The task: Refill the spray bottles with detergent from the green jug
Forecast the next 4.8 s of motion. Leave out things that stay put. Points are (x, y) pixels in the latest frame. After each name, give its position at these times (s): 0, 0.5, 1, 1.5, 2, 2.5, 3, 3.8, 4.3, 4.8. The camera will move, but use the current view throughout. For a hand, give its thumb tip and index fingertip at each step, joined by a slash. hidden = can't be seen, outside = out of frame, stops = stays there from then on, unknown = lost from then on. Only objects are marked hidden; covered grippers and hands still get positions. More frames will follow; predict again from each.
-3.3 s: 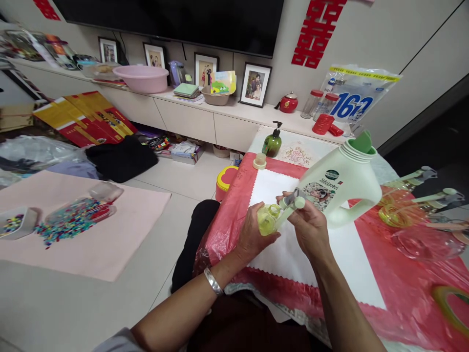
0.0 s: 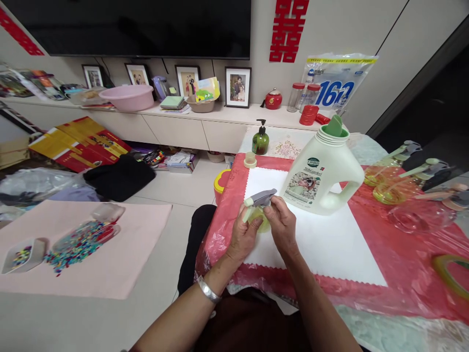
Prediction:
left hand: (261, 216)/(259, 203) (260, 218)/(256, 203) (261, 219)/(259, 202) (262, 218)/(259, 199) (263, 218)/(261, 201) (262, 216)/(260, 200) (263, 207)/(260, 199) (263, 205)/(262, 200) (260, 206)/(259, 200) (259, 204)/(259, 199)

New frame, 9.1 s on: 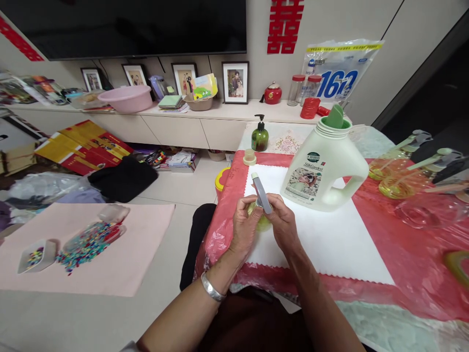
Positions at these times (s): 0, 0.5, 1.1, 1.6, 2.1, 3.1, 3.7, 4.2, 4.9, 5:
yellow translucent spray bottle: (262, 220) (262, 220) (261, 221) (261, 221) (261, 221) (259, 221) (258, 217) (268, 221) (265, 227) (269, 226)
grey and green trigger spray head: (262, 195) (262, 194) (263, 195) (261, 196) (262, 196) (262, 195) (271, 193) (295, 188) (288, 197) (291, 197)
left hand: (264, 205)/(257, 202) (258, 202)/(259, 201) (257, 204)/(254, 200) (256, 202)/(254, 200) (256, 202)/(253, 201) (255, 202)/(254, 200) (250, 208)/(253, 199) (262, 234)/(264, 207) (270, 241)/(260, 214) (272, 240)/(257, 213)
right hand: (264, 208)/(260, 199) (264, 210)/(260, 196) (262, 210)/(259, 197) (258, 210)/(260, 200) (258, 211)/(259, 200) (256, 210)/(257, 198) (265, 209)/(266, 198) (289, 209)/(293, 201) (277, 220)/(280, 206) (265, 231)/(278, 206)

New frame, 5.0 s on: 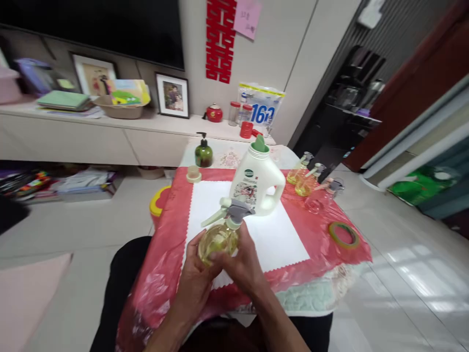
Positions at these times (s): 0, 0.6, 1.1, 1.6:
yellow translucent spray bottle: (218, 244) (307, 227) (326, 221) (327, 221)
grey and green trigger spray head: (234, 211) (330, 213) (345, 207) (343, 207)
left hand: (221, 259)/(205, 234) (225, 256)/(224, 239) stops
right hand: (212, 252)/(224, 222) (299, 230)/(312, 217) (320, 220)/(332, 213) (322, 222)/(331, 216)

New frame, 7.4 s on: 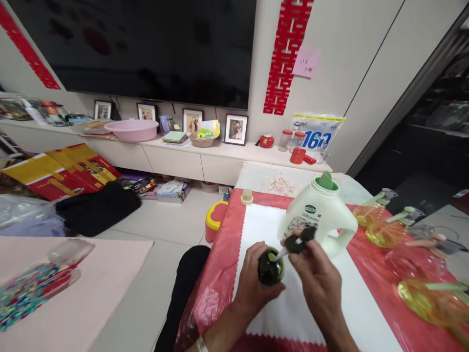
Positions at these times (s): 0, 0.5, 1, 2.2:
black pump head: (299, 241) (309, 251) (296, 265) (294, 265)
right hand: (290, 252)/(292, 234) (317, 264)/(307, 249) (308, 273)/(301, 262) (343, 230)/(349, 230)

